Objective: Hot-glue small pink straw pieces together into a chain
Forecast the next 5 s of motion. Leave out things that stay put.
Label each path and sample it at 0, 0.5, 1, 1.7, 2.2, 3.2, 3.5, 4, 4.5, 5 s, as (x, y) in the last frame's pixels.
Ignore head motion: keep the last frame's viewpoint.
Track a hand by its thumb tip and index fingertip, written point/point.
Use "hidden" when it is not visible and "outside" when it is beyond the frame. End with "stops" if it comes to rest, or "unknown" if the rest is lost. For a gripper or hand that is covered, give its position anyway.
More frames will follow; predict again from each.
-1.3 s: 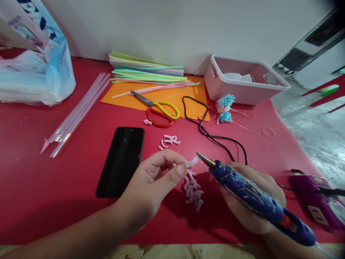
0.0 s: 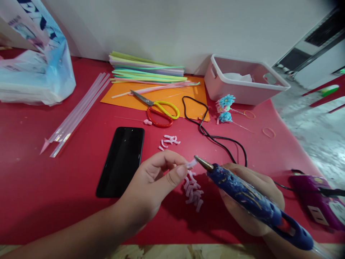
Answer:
blue hot glue gun: (250, 196) (251, 196) (248, 199) (248, 198) (248, 197) (245, 199) (246, 196) (240, 201) (241, 198) (244, 196)
right hand: (218, 186)/(220, 190) (219, 185)/(220, 190) (218, 186)/(219, 191) (217, 186)/(219, 192) (219, 188)/(219, 190) (217, 190)/(216, 192) (218, 188)/(218, 190) (217, 190)/(213, 191) (216, 191)/(214, 191) (217, 188)/(216, 189)

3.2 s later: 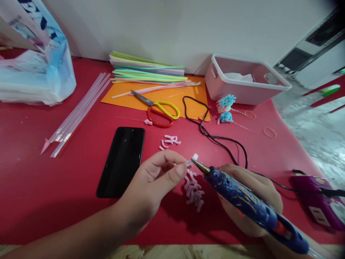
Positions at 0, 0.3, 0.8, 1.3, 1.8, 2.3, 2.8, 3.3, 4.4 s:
blue hot glue gun: (246, 199) (247, 196) (241, 202) (243, 198) (245, 196) (242, 201) (238, 202) (243, 200) (243, 166)
small pink straw piece: (192, 160) (192, 165) (193, 159) (191, 157) (191, 159) (191, 156) (193, 158) (193, 159) (212, 201)
left hand: (188, 165)/(185, 170) (189, 167)/(185, 172) (188, 164)/(184, 171) (190, 163)/(185, 171) (189, 164)/(186, 171) (187, 163)/(185, 169) (188, 165)/(186, 175) (188, 165)/(185, 175) (198, 195)/(208, 205)
right hand: (218, 190)/(217, 192) (219, 188)/(219, 190) (218, 190)/(214, 191) (216, 192)/(215, 191) (217, 188)/(217, 189) (217, 188)/(215, 191) (218, 191)/(210, 188) (219, 187)/(216, 189) (220, 206)/(209, 183)

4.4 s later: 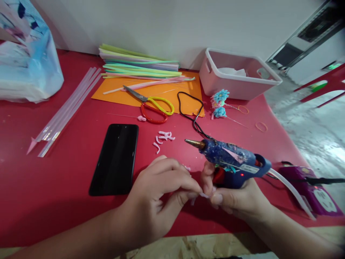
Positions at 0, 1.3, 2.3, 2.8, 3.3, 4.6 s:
blue hot glue gun: (233, 160) hidden (222, 189) (225, 188) (227, 189) (256, 196)
small pink straw piece: (204, 195) (181, 152) (180, 151) (181, 151) (181, 153) (205, 204)
left hand: (191, 189)/(199, 198) (176, 157)/(175, 165) (175, 158)/(175, 167) (176, 157)/(176, 162) (177, 159)/(176, 164) (191, 187)/(200, 207)

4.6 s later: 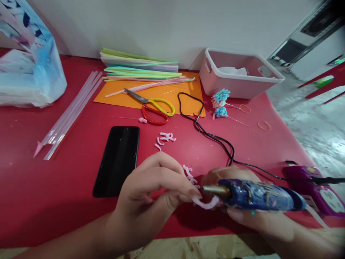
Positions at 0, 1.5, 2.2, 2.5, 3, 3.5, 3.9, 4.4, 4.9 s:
blue hot glue gun: (258, 196) hidden (284, 161) (286, 160) (283, 157) (273, 154) (254, 150) (229, 151) (229, 152)
small pink straw piece: (206, 205) (205, 211) (162, 133) (160, 139) stops
small pink straw piece: hidden hidden hidden hidden (186, 169) (188, 175) (189, 175) (194, 170) (196, 172)
left hand: (192, 188)/(201, 208) (195, 194)/(200, 209) (158, 136)/(160, 137) (154, 140)/(160, 137) (178, 168)/(184, 165) (180, 171)/(185, 173) (182, 172)/(185, 176) (188, 172)/(191, 174) (188, 173)/(189, 174)

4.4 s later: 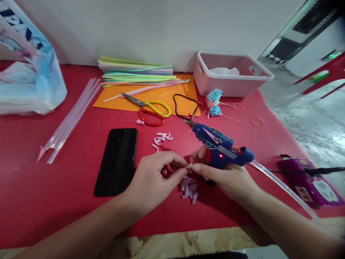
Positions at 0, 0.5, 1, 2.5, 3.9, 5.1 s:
blue hot glue gun: (220, 147) (221, 148) (229, 145) (226, 146) (223, 171) (225, 170)
small pink straw piece: (189, 167) (190, 169) (193, 165) (195, 167) (178, 147) (177, 149)
left hand: (183, 169)/(186, 170) (183, 170)/(183, 170) (196, 178)/(189, 165) (187, 170)/(192, 170) (176, 156)/(175, 162) (173, 156)/(171, 166)
right hand: (193, 165)/(199, 162) (195, 163)/(199, 163) (199, 164)/(208, 159) (199, 167)/(207, 161) (208, 171)/(208, 176) (209, 169)/(210, 175)

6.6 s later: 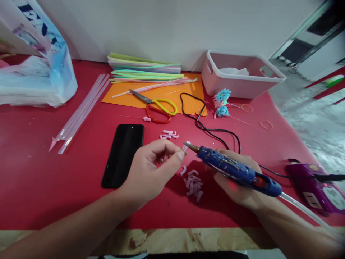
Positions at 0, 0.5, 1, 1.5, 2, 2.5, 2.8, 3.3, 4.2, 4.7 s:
blue hot glue gun: (232, 168) (231, 168) (233, 169) (231, 168) (232, 168) (231, 168) (232, 168) (232, 169) (228, 171) (266, 150)
small pink straw piece: (185, 146) (184, 145) (184, 146) (185, 146) (185, 147) (184, 147) (185, 147) (185, 146) (184, 144) (206, 170)
left hand: (181, 153)/(178, 163) (181, 152)/(178, 163) (181, 152)/(177, 161) (180, 152)/(177, 161) (180, 153)/(178, 163) (180, 153)/(177, 163) (180, 153)/(177, 163) (183, 152)/(180, 162) (182, 153)/(177, 161) (208, 177)/(200, 187)
right hand: (214, 169)/(217, 175) (214, 169)/(219, 175) (215, 169)/(218, 177) (216, 169)/(216, 175) (217, 169)/(217, 177) (216, 169)/(218, 177) (216, 170)/(215, 175) (214, 169)/(219, 177) (211, 173)/(214, 179) (225, 166)/(229, 162)

